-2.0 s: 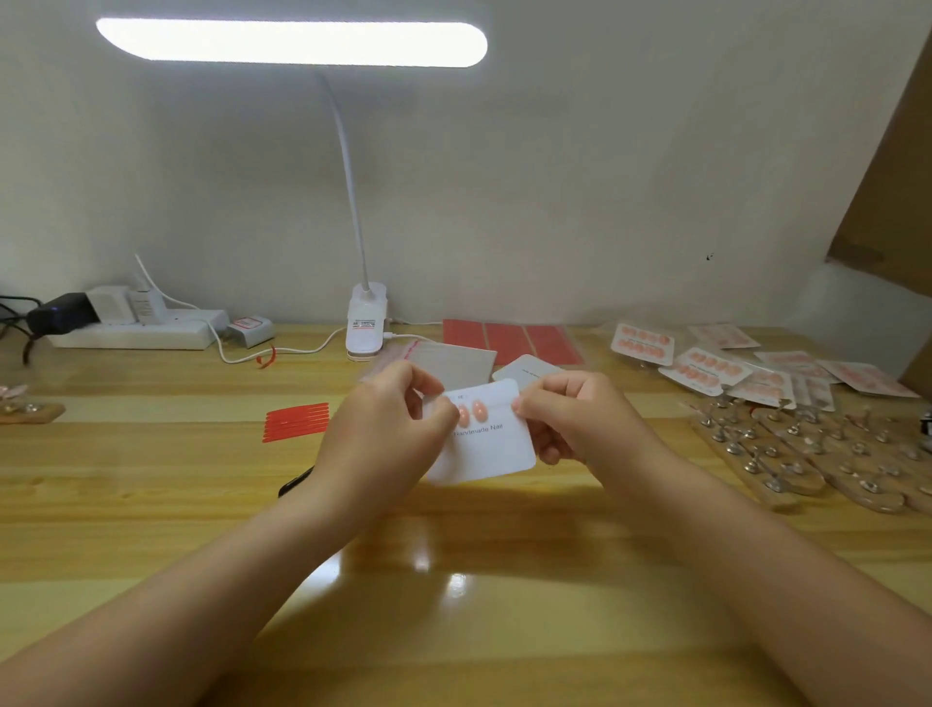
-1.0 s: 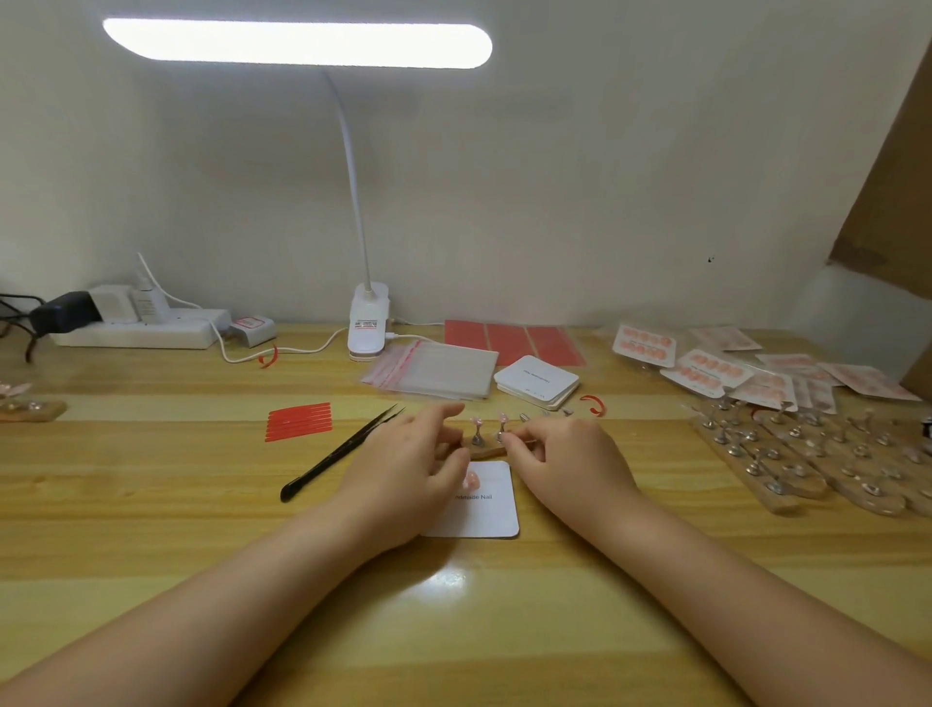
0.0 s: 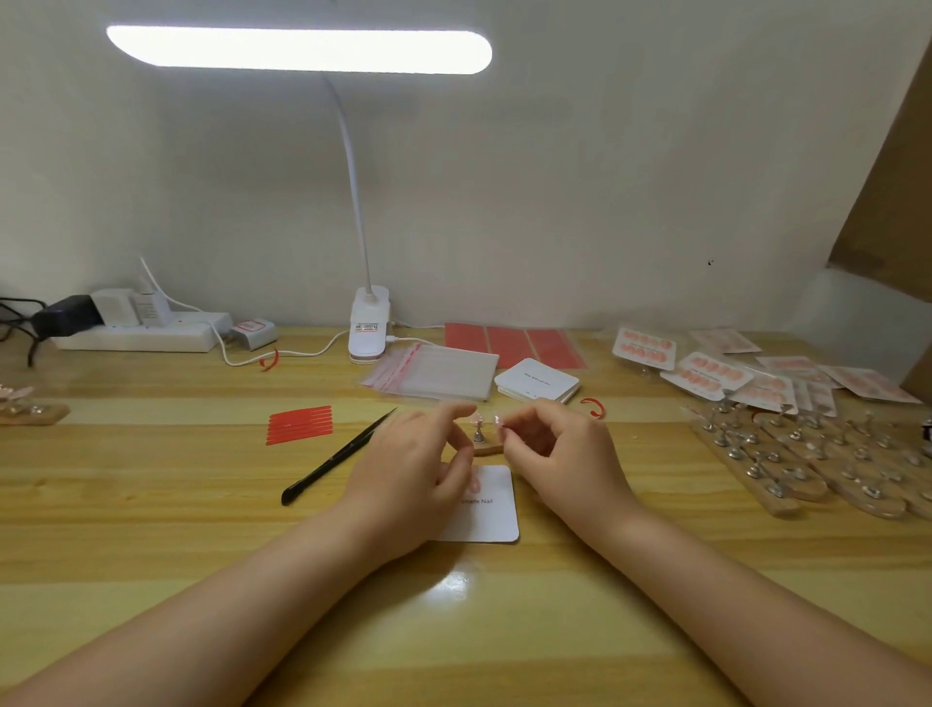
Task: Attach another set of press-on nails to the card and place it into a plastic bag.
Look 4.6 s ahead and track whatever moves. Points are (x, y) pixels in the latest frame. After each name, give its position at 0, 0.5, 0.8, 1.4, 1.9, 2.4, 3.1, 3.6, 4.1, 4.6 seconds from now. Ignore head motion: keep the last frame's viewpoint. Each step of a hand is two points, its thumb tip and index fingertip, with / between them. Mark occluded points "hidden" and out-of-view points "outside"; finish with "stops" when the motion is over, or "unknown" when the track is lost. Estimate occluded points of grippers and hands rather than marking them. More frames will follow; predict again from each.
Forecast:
pink press-on nail: (498, 420) (476, 429) (476, 431) (476, 430) (475, 429) (474, 421) (477, 428) (476, 419) (478, 423) hidden
small metal nail peg: (501, 433) (480, 439) (482, 439) (482, 439) (481, 436) (482, 430) (485, 430) (490, 417) (492, 417) (481, 417)
left hand: (473, 438)/(480, 394) (485, 447)/(483, 401) (484, 447)/(485, 395) (486, 443)/(477, 401) (480, 440)/(475, 388) (476, 433)/(462, 393) (472, 436)/(470, 421) (483, 424)/(454, 415) (494, 427)/(463, 416) (442, 396)/(422, 392)
right hand: (503, 433)/(497, 434) (483, 440)/(479, 432) (487, 442)/(480, 433) (484, 443)/(483, 439) (482, 446)/(486, 448) (482, 436)/(487, 443) (483, 437)/(487, 442) (497, 425)/(497, 431) (496, 419)/(493, 427) (487, 424)/(480, 429)

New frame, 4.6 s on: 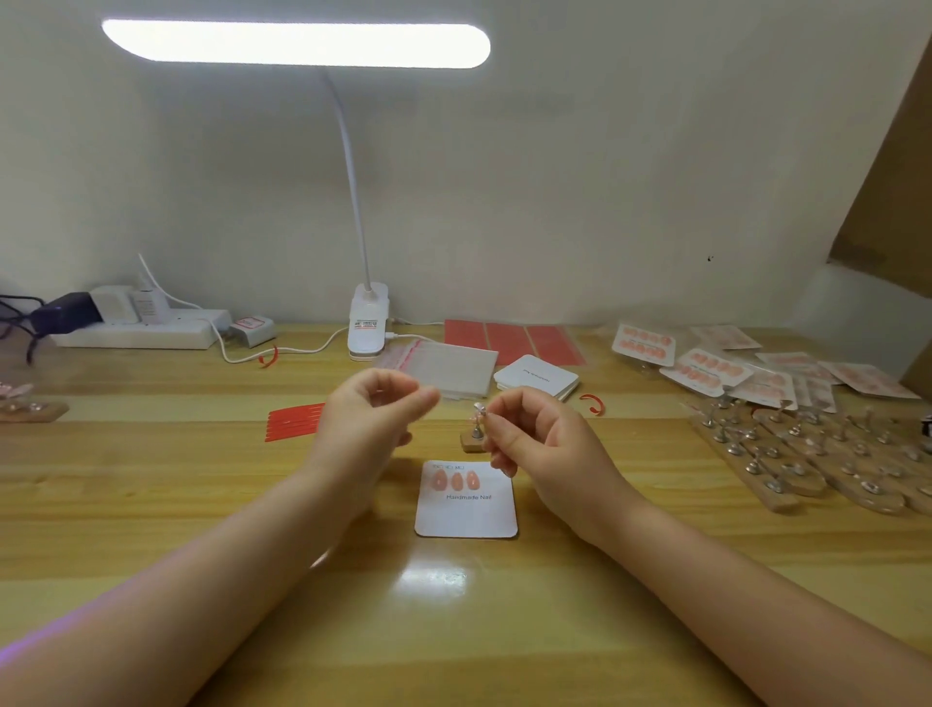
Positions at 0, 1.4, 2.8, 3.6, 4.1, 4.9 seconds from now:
white nail display card: (466, 499) (466, 499) (466, 499) (467, 499) (473, 501) (445, 402)
pink press-on nail: hidden (474, 420) (480, 431) (471, 425) (474, 425) (440, 344)
small metal nail peg: (479, 413) (506, 424) hidden (505, 431) stops
left hand: (441, 392)/(420, 388) (486, 447)/(484, 416) (484, 449)/(487, 430) (470, 438)/(479, 406) (475, 437)/(476, 407) (435, 352)/(440, 322)
right hand: (486, 420)/(478, 424) (499, 423)/(510, 453) (483, 418)/(483, 453) (480, 524)/(493, 462) (487, 531)/(492, 454) (485, 404)/(475, 397)

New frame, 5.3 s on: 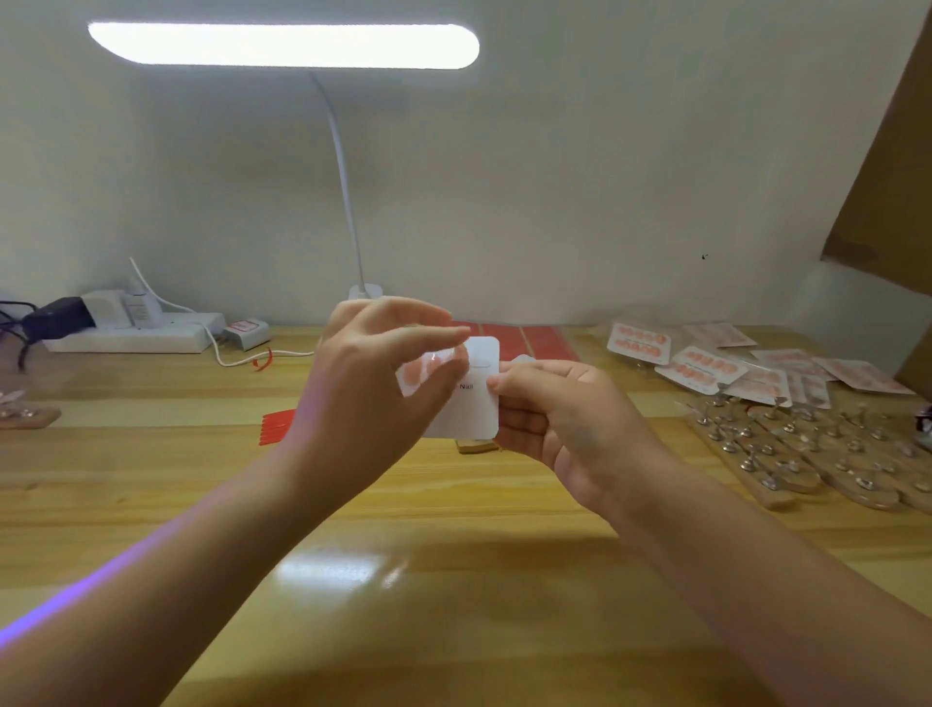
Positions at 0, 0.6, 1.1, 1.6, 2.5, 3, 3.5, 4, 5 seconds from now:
white nail display card: (449, 386) (448, 384) (448, 387) (465, 378) (478, 400) (478, 444) (486, 508) stops
pink press-on nail: (463, 350) (472, 352) (472, 355) (489, 356) (488, 377) (497, 425) (492, 484) stops
left hand: (457, 356)/(461, 334) (462, 357)/(475, 343) (455, 364)/(479, 342) (444, 352)/(442, 325) (459, 370)/(458, 349) (455, 410)/(460, 392) (475, 456)/(467, 398) (480, 464)/(472, 394) (476, 436)/(475, 392)
right hand: (486, 385)/(481, 379) (484, 376)/(478, 368) (488, 381)/(480, 373) (493, 364)/(495, 367) (494, 375)/(477, 380) (514, 368)/(523, 432) (505, 430)/(518, 451) (489, 437)/(482, 448) (489, 438)/(482, 435)

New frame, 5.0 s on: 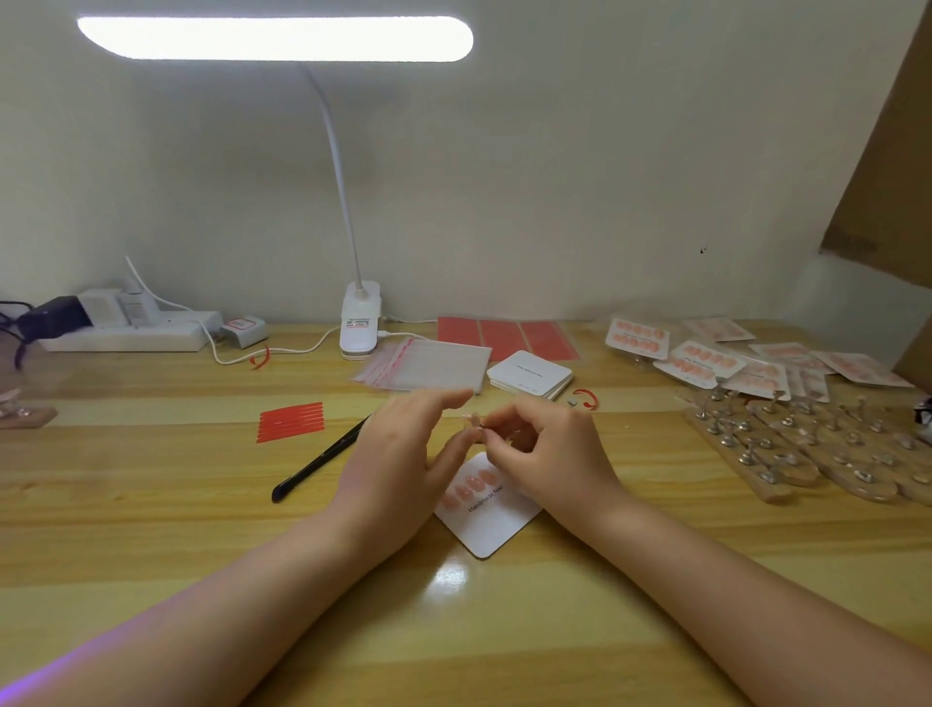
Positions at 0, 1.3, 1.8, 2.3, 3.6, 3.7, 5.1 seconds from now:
pink press-on nail: (475, 421) (470, 430) (470, 425) (470, 424) (464, 436) (468, 440) (456, 431)
left hand: (474, 431)/(472, 388) (470, 434)/(462, 385) (472, 432)/(460, 396) (470, 426)/(450, 414) (469, 446)/(462, 432) (475, 452)/(465, 438) (462, 430)/(454, 393)
right hand: (486, 434)/(480, 431) (479, 444)/(474, 444) (477, 442)/(475, 442) (491, 424)/(489, 428) (491, 425)/(507, 456) (488, 429)/(485, 448) (476, 537)/(533, 489)

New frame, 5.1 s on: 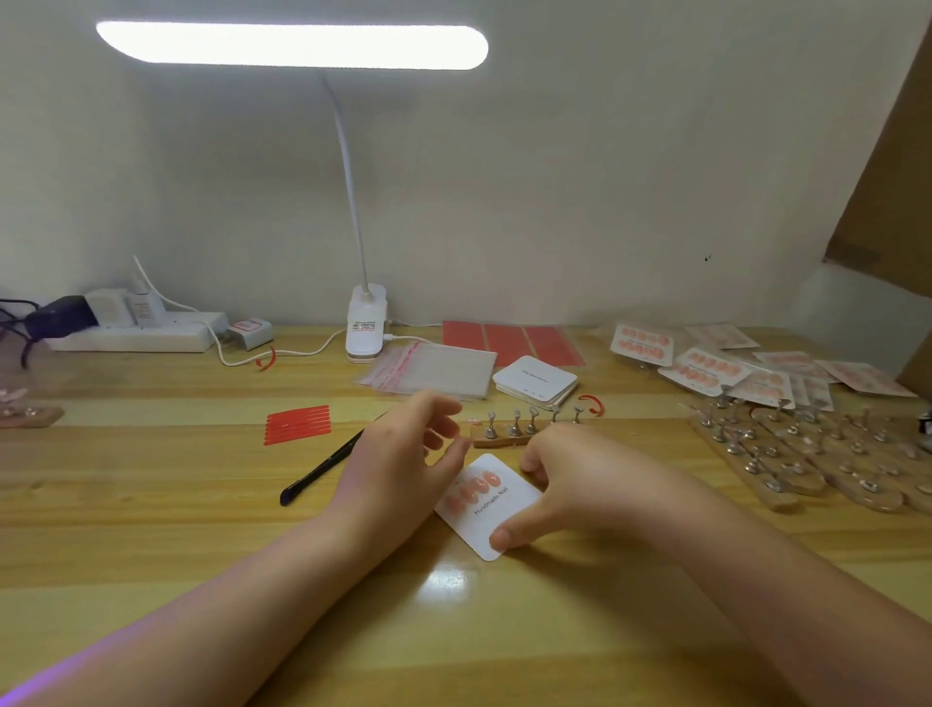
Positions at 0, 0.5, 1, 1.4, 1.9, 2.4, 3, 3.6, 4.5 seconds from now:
white nail display card: (488, 506) (480, 505) (442, 485) (456, 421) (444, 367) (437, 375) (454, 370) (476, 385) (482, 397)
pink press-on nail: (492, 478) (479, 476) (476, 436) (473, 403) hidden hidden (474, 350) (502, 368) (509, 379)
pink press-on nail: (465, 436) (462, 432) (442, 403) (442, 365) (468, 334) (478, 338) (489, 350) (519, 370) (526, 377)
left hand: (470, 435)/(462, 398) (460, 427)/(452, 381) (445, 405)/(436, 352) (441, 372)/(436, 335) (458, 332)/(451, 328) (461, 323)/(457, 322) (444, 340)/(463, 287) (473, 361)/(436, 315) (457, 363)/(441, 327)
right hand: (485, 542)/(541, 495) (473, 554)/(498, 473) (452, 465)/(445, 438) (497, 414)/(489, 426) (486, 369)/(469, 370) (476, 368)/(458, 371) (491, 366)/(478, 370) (513, 363)/(498, 385) (523, 368)/(508, 391)

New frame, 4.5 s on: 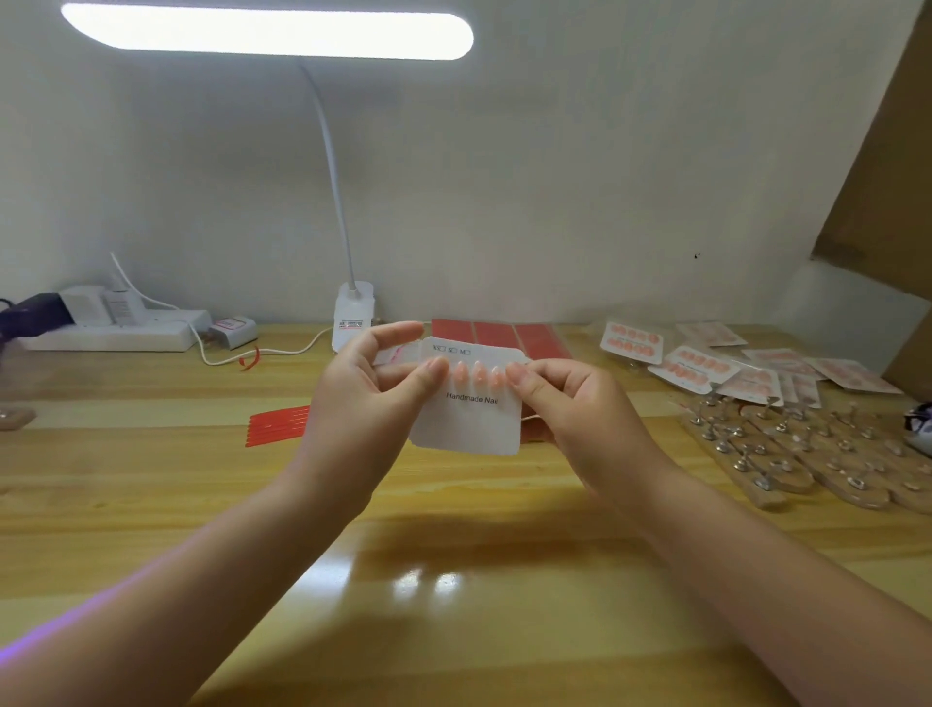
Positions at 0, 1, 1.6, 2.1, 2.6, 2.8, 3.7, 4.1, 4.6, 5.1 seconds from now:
white nail display card: (469, 396) (454, 490) (454, 490) (454, 490) (462, 483) (465, 483) (469, 490) (471, 442) (464, 450) (467, 458)
wooden nail holder strip: (533, 433) (521, 438) (644, 468) (670, 464) (703, 458) stops
pink press-on nail: (497, 378) (458, 471) hidden hidden hidden hidden (478, 463) (495, 425) (488, 434) (491, 438)
pink press-on nail: (513, 376) (470, 470) hidden hidden hidden hidden (490, 457) (508, 427) (501, 434) (504, 435)
small metal nail peg: (503, 422) (503, 422) (625, 444) (649, 435) hidden hidden (684, 426) stops
small metal nail peg: (477, 426) (477, 426) (604, 429) (630, 421) (671, 411) stops
left hand: (443, 362)/(426, 324) (446, 450)/(473, 402) (467, 473)/(496, 419) (460, 482)/(485, 443) (447, 461)/(479, 419) (456, 470)/(482, 419) (493, 515)/(474, 394) (477, 434)/(443, 359) (447, 415)/(424, 362) (444, 418)/(428, 367)
right hand: (511, 366)/(496, 390) (558, 437)/(560, 421) (672, 505)/(700, 486) (658, 459)/(686, 462) (693, 433)/(700, 424) (603, 389)/(630, 380) (490, 447)/(488, 454) (501, 425)/(492, 411) (494, 433)/(495, 424) (497, 430)/(496, 428)

